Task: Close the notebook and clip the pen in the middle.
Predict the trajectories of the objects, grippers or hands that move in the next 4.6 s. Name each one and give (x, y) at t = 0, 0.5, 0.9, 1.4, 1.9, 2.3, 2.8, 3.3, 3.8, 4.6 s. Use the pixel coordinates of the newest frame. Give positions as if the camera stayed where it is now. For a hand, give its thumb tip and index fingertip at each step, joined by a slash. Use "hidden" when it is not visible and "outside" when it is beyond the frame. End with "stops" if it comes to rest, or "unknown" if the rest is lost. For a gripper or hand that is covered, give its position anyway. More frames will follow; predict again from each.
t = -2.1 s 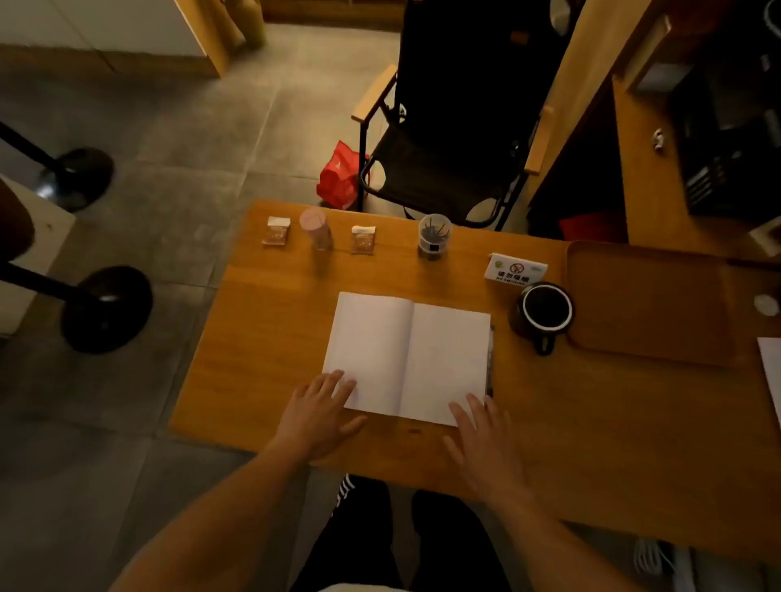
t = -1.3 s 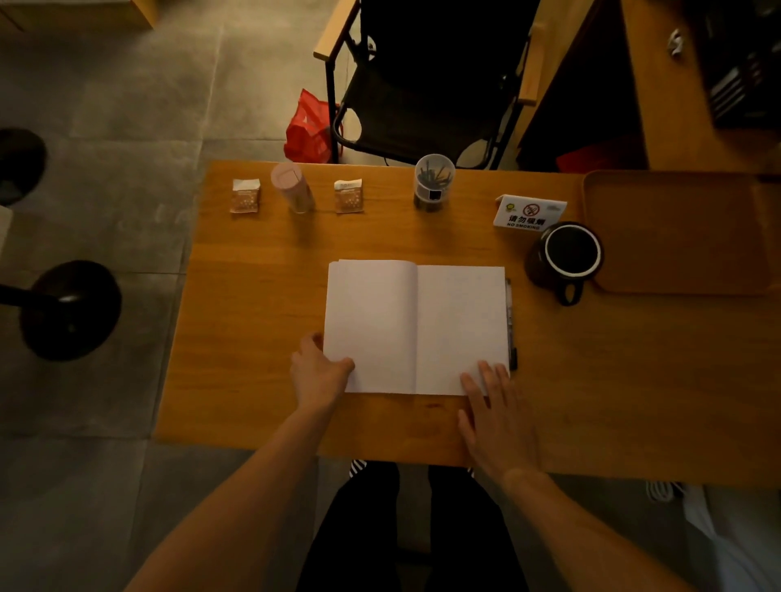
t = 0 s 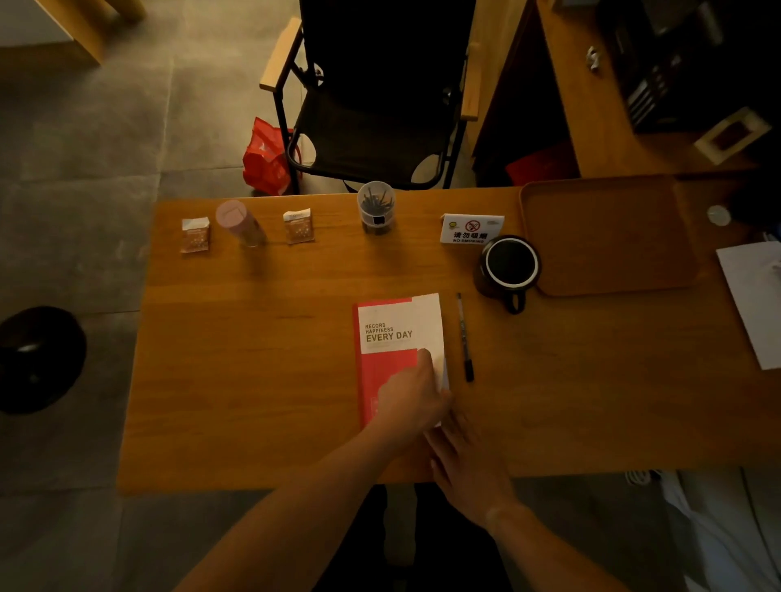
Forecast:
red and white notebook: (400, 363) (404, 363) (406, 366) (407, 368) (412, 374) (410, 377) (412, 375) (414, 374) stops
black pen: (465, 338) (465, 338) (461, 316) (450, 277) (392, 278) (392, 276) (392, 286) hidden hidden hidden
left hand: (449, 387)/(430, 367) (445, 379)/(428, 369) (378, 337)/(369, 296) (379, 340)/(375, 305) (389, 341)/(385, 307) (387, 348)/(385, 304) (391, 444)/(403, 382) (394, 439)/(401, 383) (394, 434)/(405, 382) (403, 430)/(415, 377)
right hand: (434, 453)/(430, 424) (472, 419)/(466, 417) (455, 326)/(465, 315) (446, 288)/(453, 273) (390, 278)/(392, 251) (387, 286)/(391, 255) (387, 282)/(389, 251) (374, 296)/(381, 295) (380, 287)/(385, 296) (374, 296)/(385, 300)

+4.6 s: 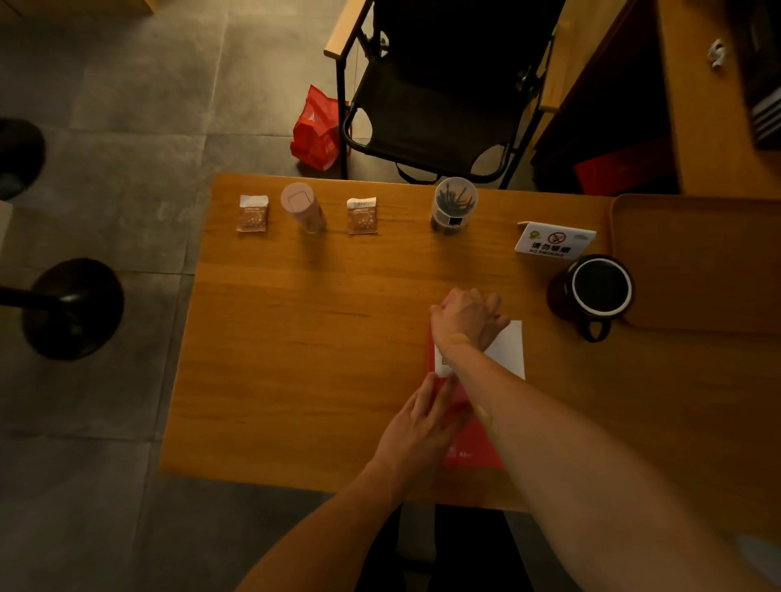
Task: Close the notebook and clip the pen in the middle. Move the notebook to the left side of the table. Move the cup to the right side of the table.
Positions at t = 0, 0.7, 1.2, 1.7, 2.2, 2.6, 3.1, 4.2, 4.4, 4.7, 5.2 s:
red and white notebook: (478, 393) (481, 398) (490, 418) (462, 444) (307, 416) (254, 402) (244, 356) (241, 344) stops
left hand: (454, 449)/(473, 396) (459, 400)/(427, 368) (466, 418)/(460, 403) (439, 454)/(431, 426) (250, 420)/(254, 399) (208, 403)/(207, 387) (205, 358)/(205, 343) (266, 417)/(270, 398) (297, 458)/(305, 430) (342, 461)/(354, 427) (453, 463)/(452, 431)
right hand: (437, 303)/(447, 308) (503, 409)/(546, 389) (519, 438)/(529, 418) (512, 462)/(513, 416) (347, 430)/(354, 397) (291, 410)/(299, 386) (277, 362)/(289, 349) (315, 406)/(333, 397) (377, 448)/(387, 437) (462, 513)/(461, 498) (620, 545)/(610, 528)

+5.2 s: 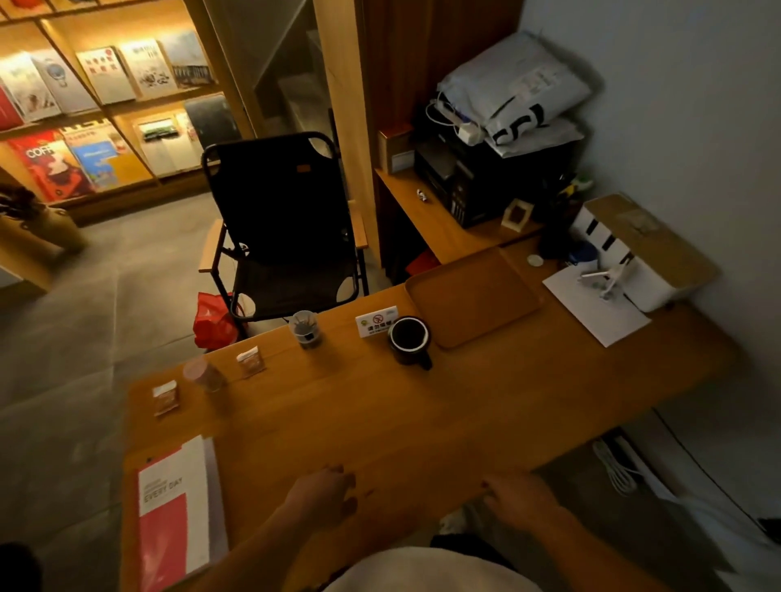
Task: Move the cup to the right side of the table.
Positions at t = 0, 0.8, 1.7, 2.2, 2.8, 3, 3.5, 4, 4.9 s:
black mug: (410, 338) (410, 338) (409, 336) (412, 328) (449, 348) (447, 352) (444, 361) (440, 361) (452, 361)
left hand: (360, 493)/(358, 475) (421, 434)/(419, 412) (427, 368)/(429, 368) (422, 355)/(425, 339) (426, 352)/(427, 364) (426, 360)/(428, 372) (422, 371)/(422, 383) (421, 372)/(420, 386) (420, 379)/(420, 392)
right hand: (487, 486)/(486, 482) (491, 445)/(488, 432) (463, 432)/(481, 400) (463, 429)/(481, 396) (464, 429)/(480, 395) (462, 434)/(479, 396) (461, 433)/(479, 397) (460, 433)/(480, 396) (536, 389)/(559, 363)

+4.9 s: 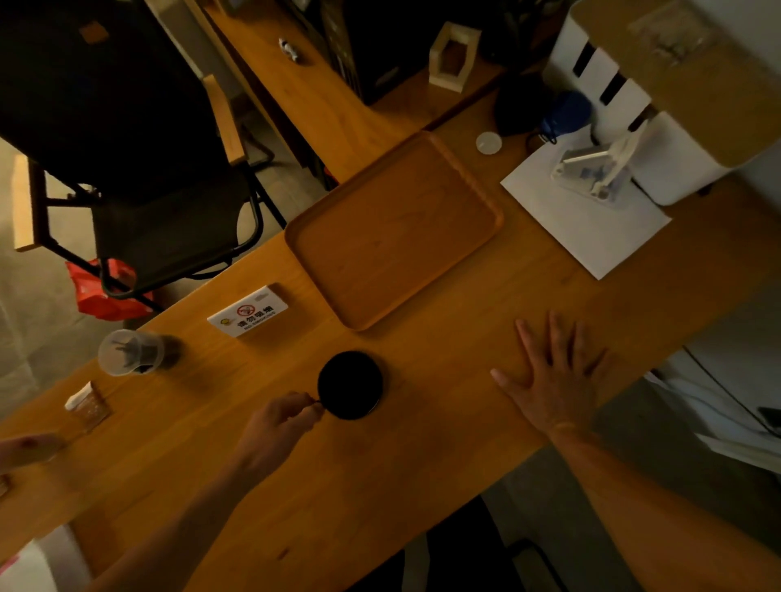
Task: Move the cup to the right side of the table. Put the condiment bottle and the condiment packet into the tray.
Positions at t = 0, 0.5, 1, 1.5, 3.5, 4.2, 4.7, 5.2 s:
black mug: (350, 385) (453, 321) (509, 260) (517, 256) (523, 249) stops
left hand: (316, 405)/(322, 420) (428, 331)/(433, 348) (488, 270)/(478, 293) (497, 265)/(483, 290) unknown

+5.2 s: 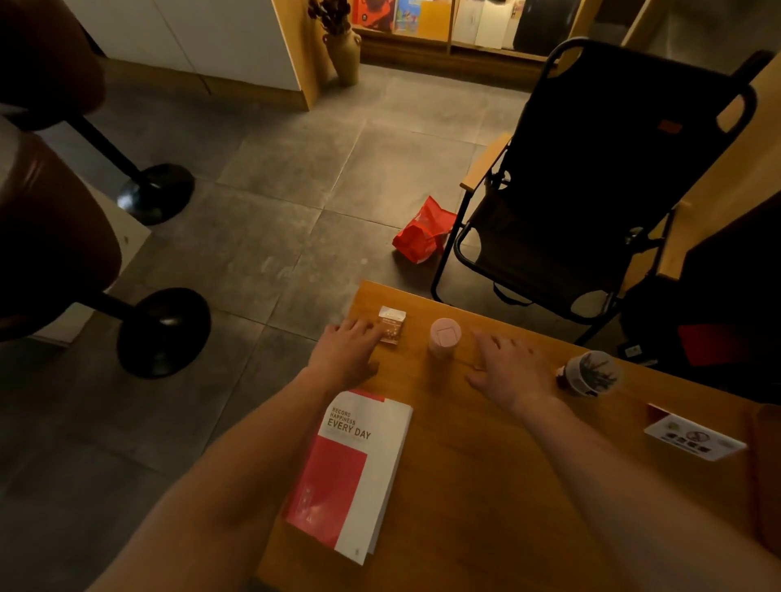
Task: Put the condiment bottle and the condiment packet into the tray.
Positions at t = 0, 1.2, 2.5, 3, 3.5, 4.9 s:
pink-lidded condiment bottle: (444, 338) (447, 345) (644, 540) outside outside outside
small brown condiment packet: (390, 325) (390, 332) (518, 480) outside outside outside
left hand: (380, 363)/(386, 325) (392, 335)/(388, 316) (517, 469)/(515, 453) (690, 579)/(693, 567) outside outside
right hand: (462, 371)/(473, 329) (442, 359)/(453, 328) (613, 569)/(651, 518) outside outside outside

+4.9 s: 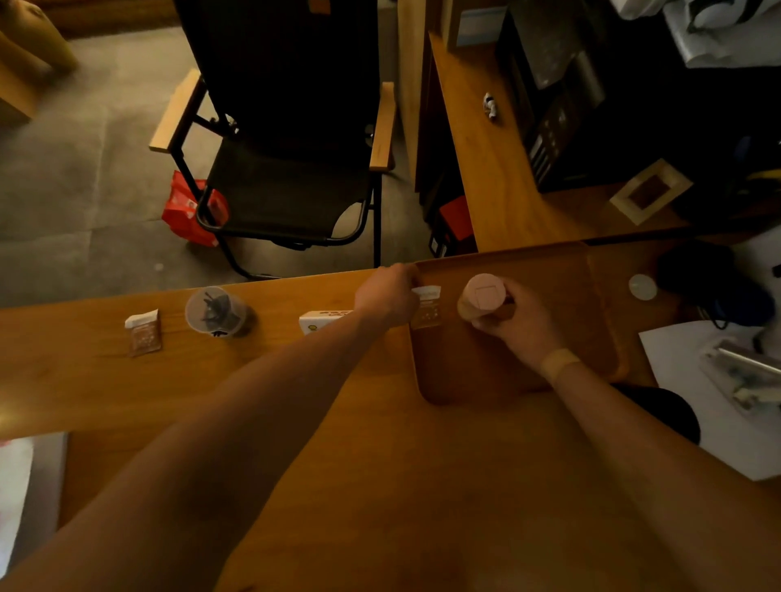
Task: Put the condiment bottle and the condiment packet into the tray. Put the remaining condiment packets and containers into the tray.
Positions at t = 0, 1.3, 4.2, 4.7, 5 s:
pink-lidded condiment bottle: (482, 298) (458, 284) stops
left hand: (414, 292)/(420, 283) (444, 357)/(434, 307) (135, 551)/(153, 507) (73, 471)/(91, 441) (89, 404)/(103, 374)
right hand: (473, 322)/(483, 282) (461, 361)/(478, 299) unknown

